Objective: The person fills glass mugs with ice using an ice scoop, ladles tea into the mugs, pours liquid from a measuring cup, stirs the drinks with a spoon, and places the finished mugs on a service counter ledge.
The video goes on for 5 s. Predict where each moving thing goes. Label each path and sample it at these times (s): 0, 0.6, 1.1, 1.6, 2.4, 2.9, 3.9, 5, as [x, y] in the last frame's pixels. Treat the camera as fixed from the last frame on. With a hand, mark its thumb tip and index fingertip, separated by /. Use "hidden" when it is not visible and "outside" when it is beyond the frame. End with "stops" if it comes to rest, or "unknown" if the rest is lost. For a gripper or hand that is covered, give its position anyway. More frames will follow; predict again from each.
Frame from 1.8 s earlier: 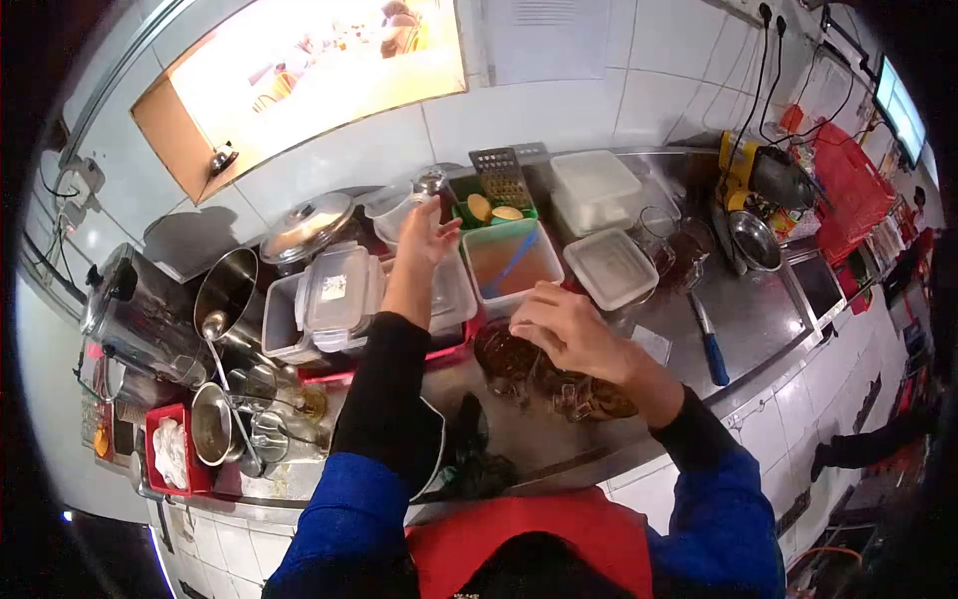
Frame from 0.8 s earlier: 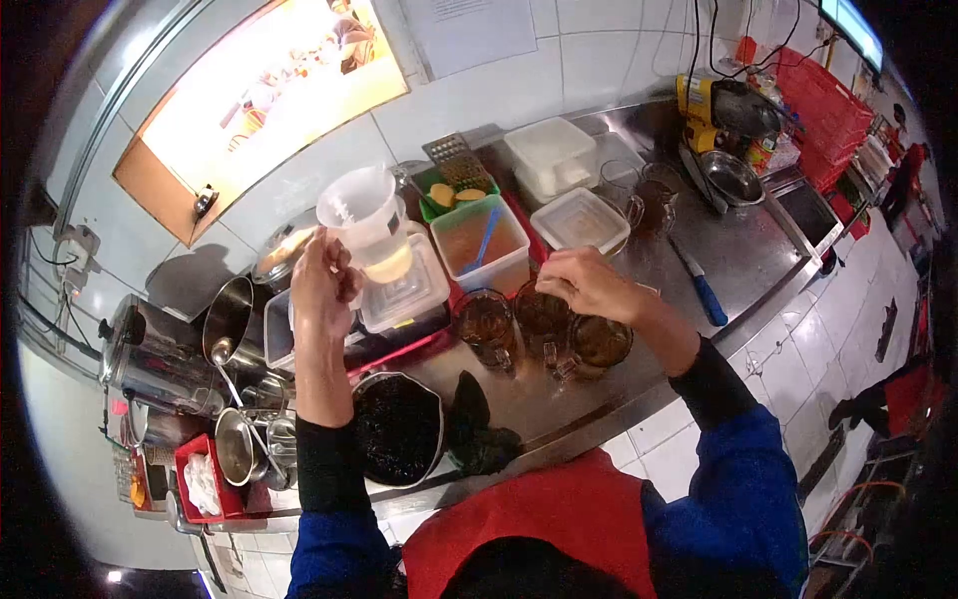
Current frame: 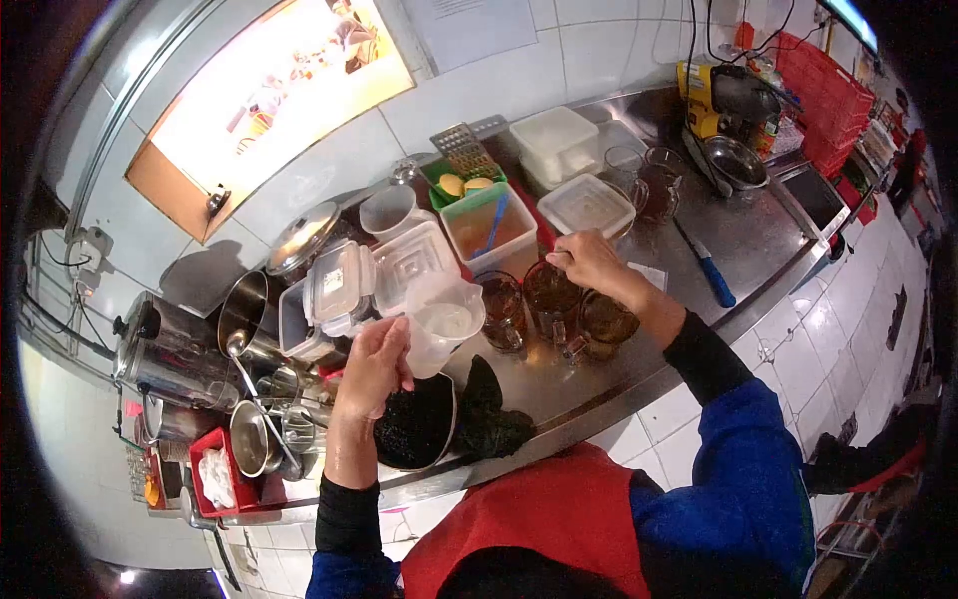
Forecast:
clear plastic measuring cup: [440, 320] [452, 326] [447, 325] [396, 290] [377, 205] stops
metal stirring spoon: [549, 280] [552, 277] [550, 272] [553, 275] [588, 292] [611, 303] [616, 297] [518, 226]
left hand: [402, 317]/[410, 347] [433, 318]/[428, 345] [432, 316]/[420, 342] [339, 278]/[352, 304] [351, 201]/[363, 205] [411, 256]/[419, 260] [557, 354]/[545, 341] [568, 340]/[557, 340]
right hand: [550, 253]/[565, 255] [553, 251]/[570, 253] [550, 248]/[568, 252] [551, 248]/[566, 250] [592, 295]/[611, 289] [617, 290]/[630, 292] [620, 277]/[633, 282] [526, 212]/[529, 199]

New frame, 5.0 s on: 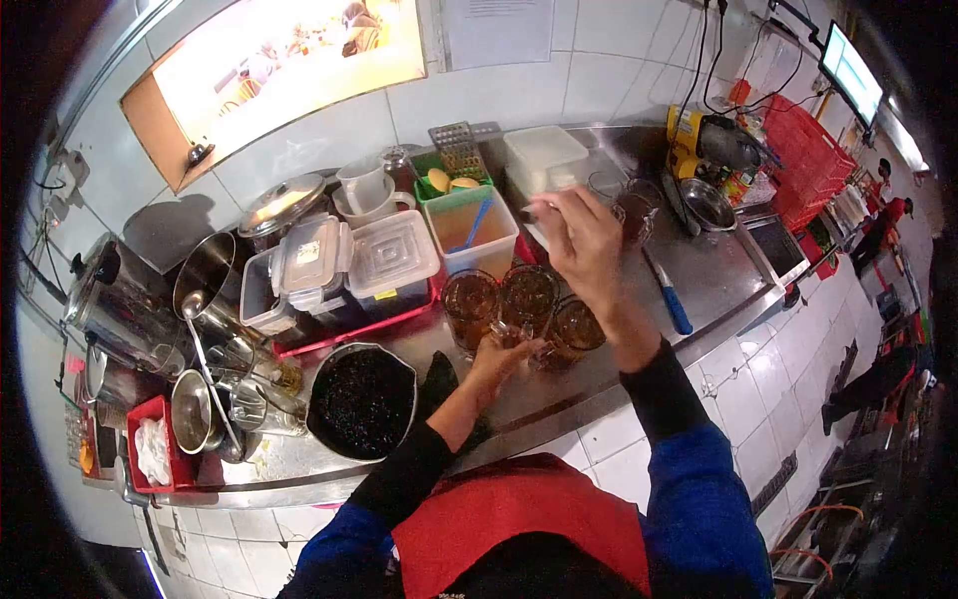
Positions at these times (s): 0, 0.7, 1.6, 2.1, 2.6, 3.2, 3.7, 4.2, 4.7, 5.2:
dark green cloth: [446, 398] [446, 398] [446, 398] [446, 398] [446, 398] [446, 398] [446, 398] [446, 398] [455, 413] [460, 417]
left hand: [541, 342]/[529, 342] [524, 341]/[522, 341] [517, 349]/[508, 346] [517, 350]/[512, 345] [520, 350]/[513, 347] [504, 379]/[497, 359] [482, 380]/[475, 353] [480, 392]/[471, 367] [477, 446]/[481, 425] [482, 441]/[487, 419]
right hand: [539, 207]/[543, 196] [527, 392]/[538, 352] [585, 365]/[599, 372] [575, 374]/[596, 370] [586, 367]/[600, 364] [580, 378]/[594, 364] [570, 387]/[587, 366] [583, 390]/[589, 367] stops

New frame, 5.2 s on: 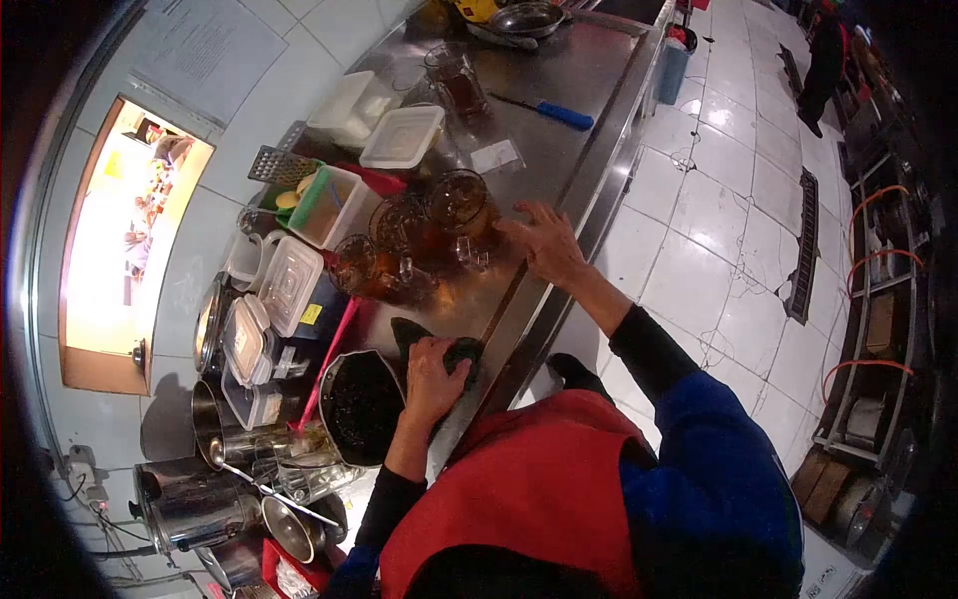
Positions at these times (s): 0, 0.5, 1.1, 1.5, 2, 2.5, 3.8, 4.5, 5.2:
glass mug of iced tea: [361, 267] [361, 267] [361, 267] [361, 267] [361, 267] [361, 267] [361, 267] [356, 268] [212, 310]
glass mug of iced tea: [404, 231] [404, 231] [404, 231] [404, 231] [404, 231] [404, 231] [404, 231] [404, 244] [257, 281]
glass mug of iced tea: [461, 208] [461, 208] [461, 208] [461, 208] [461, 208] [461, 208] [461, 208] [470, 195] [181, 150]
dark green cloth: [446, 356] [449, 359] [450, 356] [503, 310] [491, 289] [495, 291] [454, 360] stops
left hand: [464, 363]/[453, 340] [459, 358]/[453, 351] [456, 355]/[451, 342] [492, 319]/[481, 296] [474, 271]/[456, 261] [477, 263]/[465, 254] [406, 293]/[381, 297] [410, 273]/[402, 282] [257, 339]/[244, 351]
right hand: [517, 242]/[498, 224] [526, 245]/[504, 227] [494, 314]/[485, 300] [517, 261]/[520, 261] [493, 210]/[501, 212] [494, 219]/[501, 214] [477, 268]/[488, 253] [491, 214]/[514, 222] [173, 137]/[204, 134]

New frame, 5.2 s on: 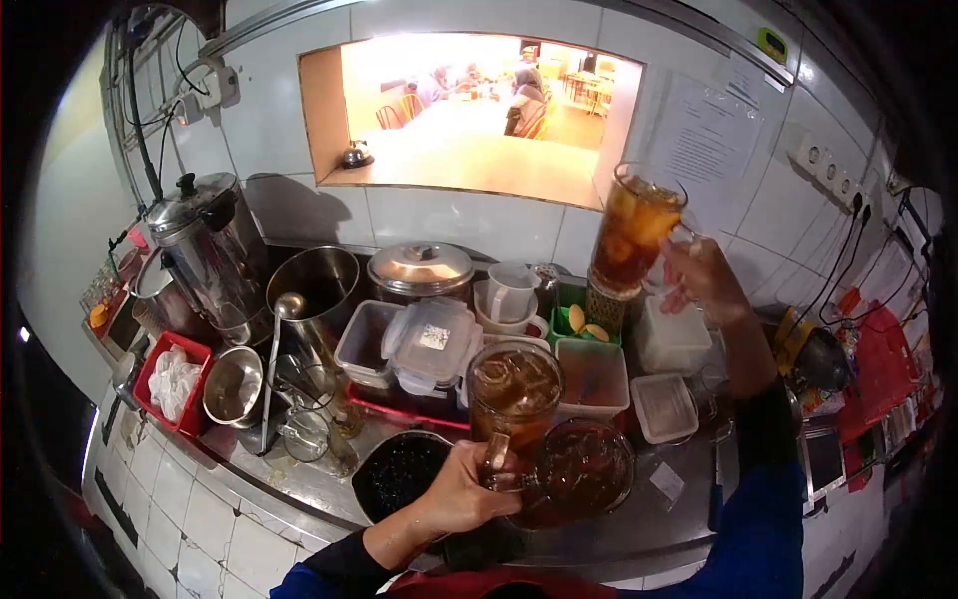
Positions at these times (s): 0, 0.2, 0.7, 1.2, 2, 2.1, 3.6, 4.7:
glass mug of iced tea: [513, 397] [417, 285] [359, 140] [429, 126] [437, 137] stops
glass mug of iced tea: [576, 472] [505, 359] [421, 167] [481, 147] [490, 143] stops
glass mug of iced tea: [636, 228] [574, 165] [543, 151] stops
left hand: [525, 499]/[509, 492] [450, 399]/[416, 390] [388, 152]/[386, 147] [471, 130]/[471, 126] [444, 130]/[437, 140] [405, 143]/[391, 142] [382, 130]/[371, 99] outside
right hand: [667, 241]/[668, 273] [593, 158]/[603, 191] [549, 142]/[558, 166] [602, 217]/[612, 225] [653, 426]/[660, 421] [639, 494]/[652, 486] [556, 553]/[567, 549] [559, 570]/[571, 558]

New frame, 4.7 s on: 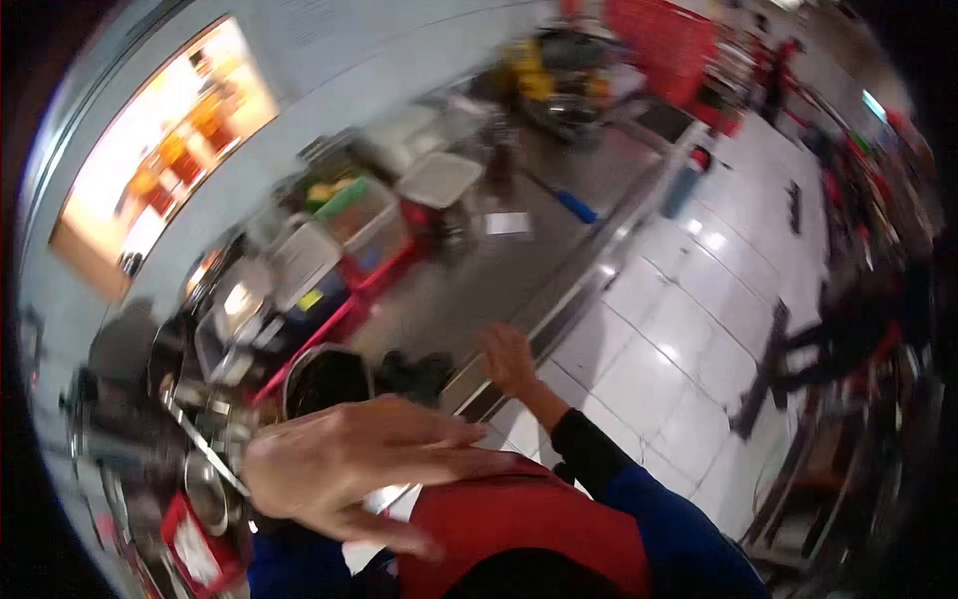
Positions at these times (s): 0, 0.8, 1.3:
left hand: [441, 547]/[489, 459] outside unknown
right hand: [486, 353]/[481, 336] [441, 293]/[457, 267] unknown

